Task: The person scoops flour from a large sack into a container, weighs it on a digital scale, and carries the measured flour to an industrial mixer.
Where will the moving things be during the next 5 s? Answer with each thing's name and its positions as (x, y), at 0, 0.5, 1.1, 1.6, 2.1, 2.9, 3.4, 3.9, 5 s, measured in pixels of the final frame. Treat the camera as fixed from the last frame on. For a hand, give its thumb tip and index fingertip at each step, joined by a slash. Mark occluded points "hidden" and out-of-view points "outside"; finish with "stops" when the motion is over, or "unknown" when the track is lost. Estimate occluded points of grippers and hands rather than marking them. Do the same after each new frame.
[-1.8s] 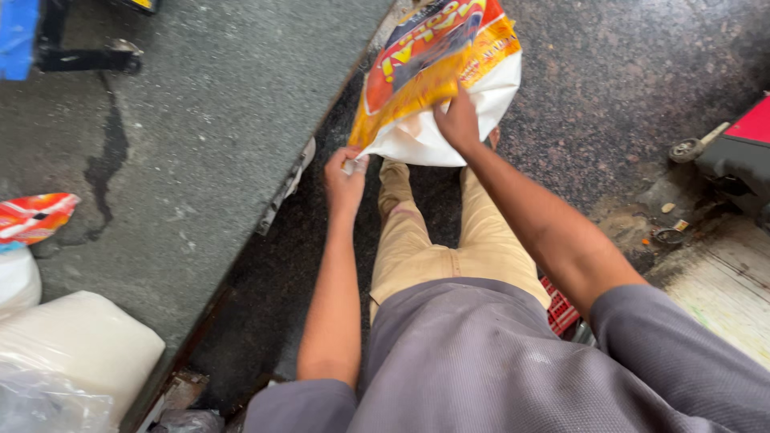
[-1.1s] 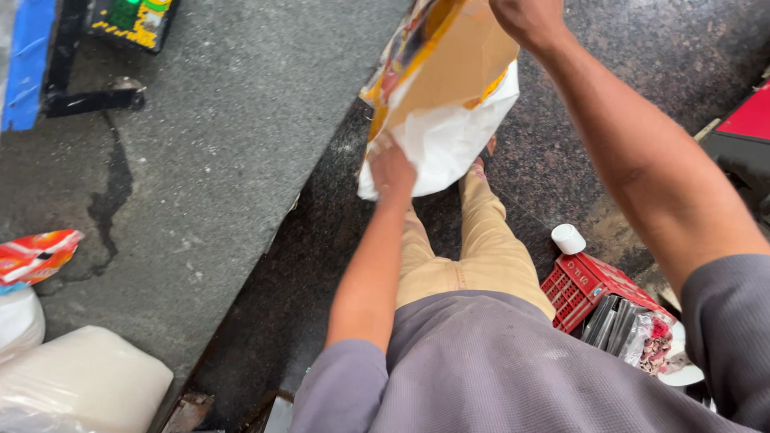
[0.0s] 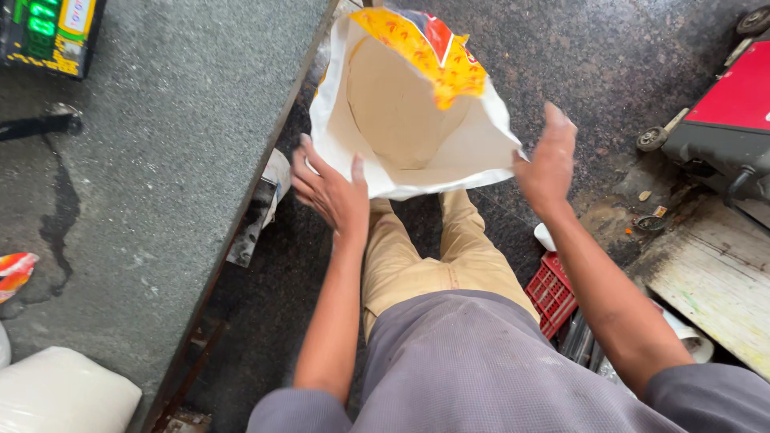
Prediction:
printed flour sack with white lining: (409, 106) (414, 114) (398, 93) (389, 114) (413, 104) (407, 97) (404, 103) (424, 104) (413, 95)
left hand: (364, 162)/(315, 145) (347, 123)/(357, 118) (286, 164)/(284, 185) (351, 176)/(350, 171) (335, 183)/(330, 193) (296, 120)/(307, 114) (349, 144)/(358, 138) (349, 123)/(329, 124) (323, 80)/(310, 99)
right hand: (516, 150)/(550, 102) (459, 78)/(450, 80) (477, 42)/(484, 27) (424, 63)/(429, 57) (464, 2)/outside (517, 67)/(518, 57) (442, 67)/(443, 66) unknown

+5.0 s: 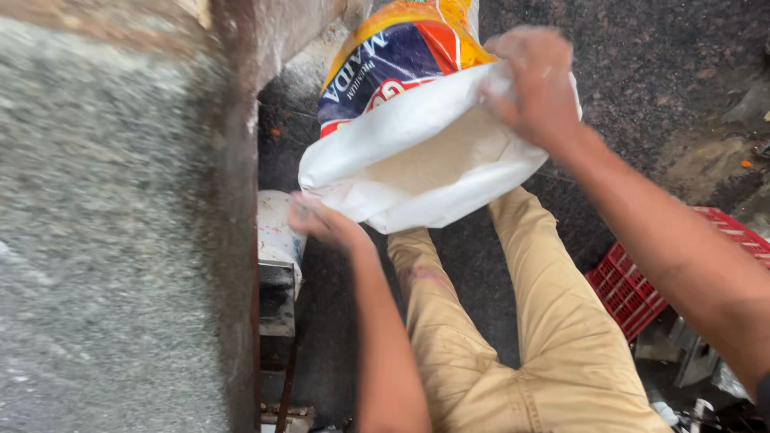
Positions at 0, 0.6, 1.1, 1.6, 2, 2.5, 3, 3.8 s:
printed flour sack with white lining: (427, 126) (435, 123) (435, 129) (451, 130) (442, 129) (438, 153) (431, 169) (431, 169)
left hand: (300, 196)/(294, 203) (385, 228)/(396, 215) (411, 207)/(351, 185) (356, 201)/(330, 202) (325, 197)/(313, 204) (347, 266)/(331, 261) outside outside

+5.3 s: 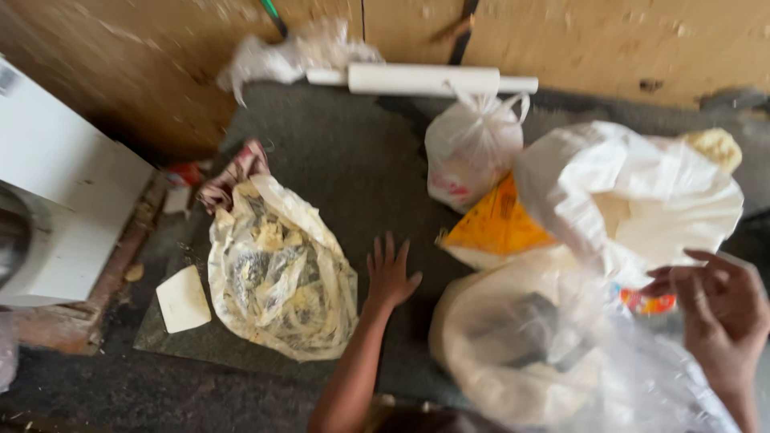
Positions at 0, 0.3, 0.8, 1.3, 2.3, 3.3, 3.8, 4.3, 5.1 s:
round gray scooping container: hidden hidden hidden hidden hidden outside outside outside (590, 77)
left hand: (420, 275)/(406, 239) (434, 267)/(415, 220) (435, 253)/(418, 211) (420, 251)/(406, 212) (415, 241)/(402, 211) outside outside outside outside
right hand: (683, 276)/(690, 262) (610, 305)/(628, 274) (494, 377)/(498, 312) (501, 400)/(521, 343) (577, 352)/(615, 322) outside outside outside (623, 121)/(646, 97)

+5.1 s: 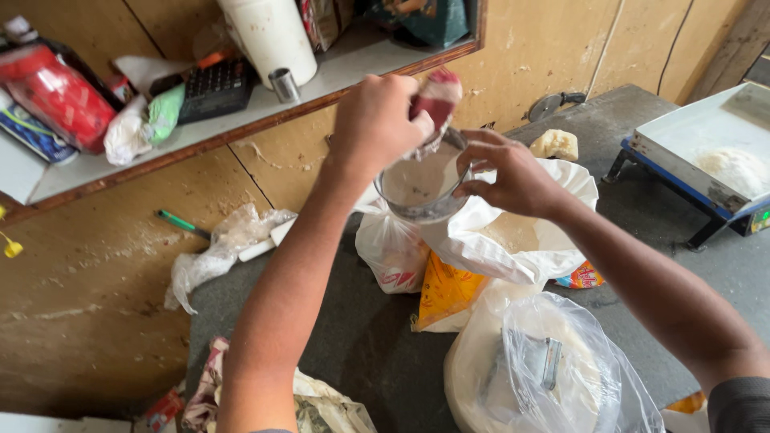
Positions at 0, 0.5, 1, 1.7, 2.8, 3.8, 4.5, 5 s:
round gray scooping container: (421, 178) (455, 185) (472, 192) (674, 286) (622, 357) outside outside outside
folded maroon striped cloth: (436, 106) (429, 119) (435, 216) (349, 24) hidden hidden hidden hidden
left hand: (420, 117)/(413, 115) (434, 144)/(422, 139) (437, 245)/(427, 233) (347, 28)/(345, 42) (547, 357)/(559, 329) outside outside outside
right hand: (458, 191)/(460, 171) (487, 207)/(492, 188) (499, 211)/(508, 193) (711, 338)/(720, 321) outside/(686, 406) outside outside outside

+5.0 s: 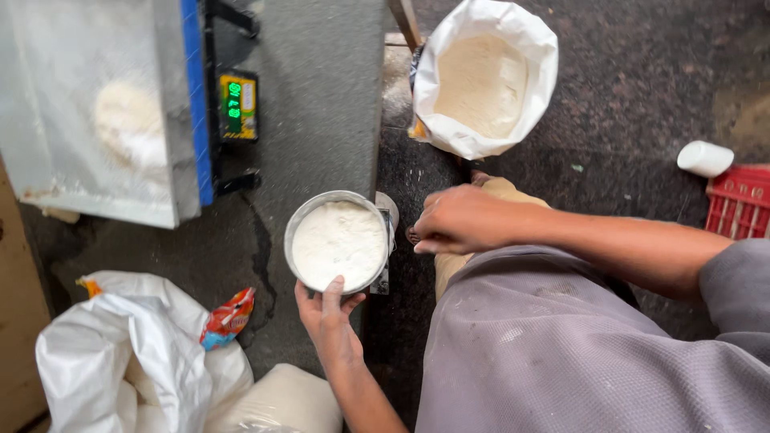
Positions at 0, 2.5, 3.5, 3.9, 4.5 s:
round gray scooping container: (338, 243) (452, 121) (513, 100) (407, 68) outside
left hand: (339, 278)/(310, 263) (378, 140)/(336, 107) (321, 231)/(303, 221) (253, 251)/(248, 242) (153, 231)/(126, 229)
right hand: (424, 251)/(439, 237) (455, 115)/(450, 108) (558, 68)/(529, 63) (438, 10)/(395, 4) (10, 33)/outside

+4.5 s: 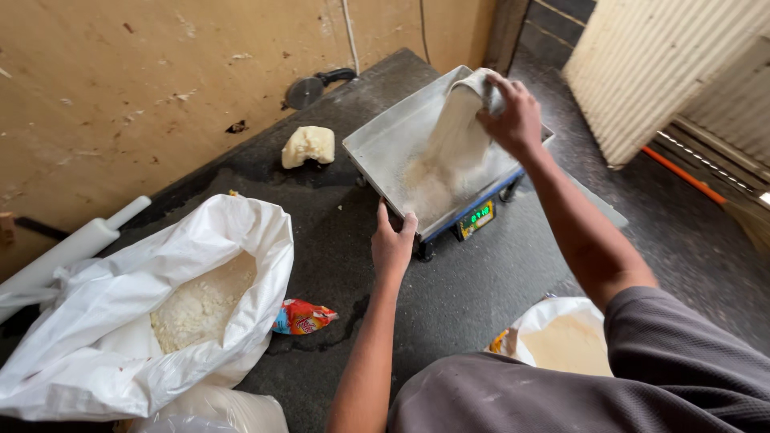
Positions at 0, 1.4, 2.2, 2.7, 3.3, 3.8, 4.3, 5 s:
round gray scooping container: (476, 96) (648, 297) (561, 353) (511, 356) (558, 370) (639, 368) (593, 147) (424, 94)
left hand: (412, 213)/(381, 198) (513, 317)/(514, 296) (544, 370)/(533, 344) (524, 361)/(507, 336) (554, 369)/(542, 345) (493, 323)/(491, 309) (389, 226)/(361, 217) (405, 227)/(374, 214)
right hand: (486, 110)/(499, 74) (683, 312)/(672, 294) (535, 349)/(565, 337) (507, 360)/(516, 351) (577, 374)/(572, 361) (691, 374)/(673, 362) (658, 139)/(637, 134) (445, 113)/(427, 76)

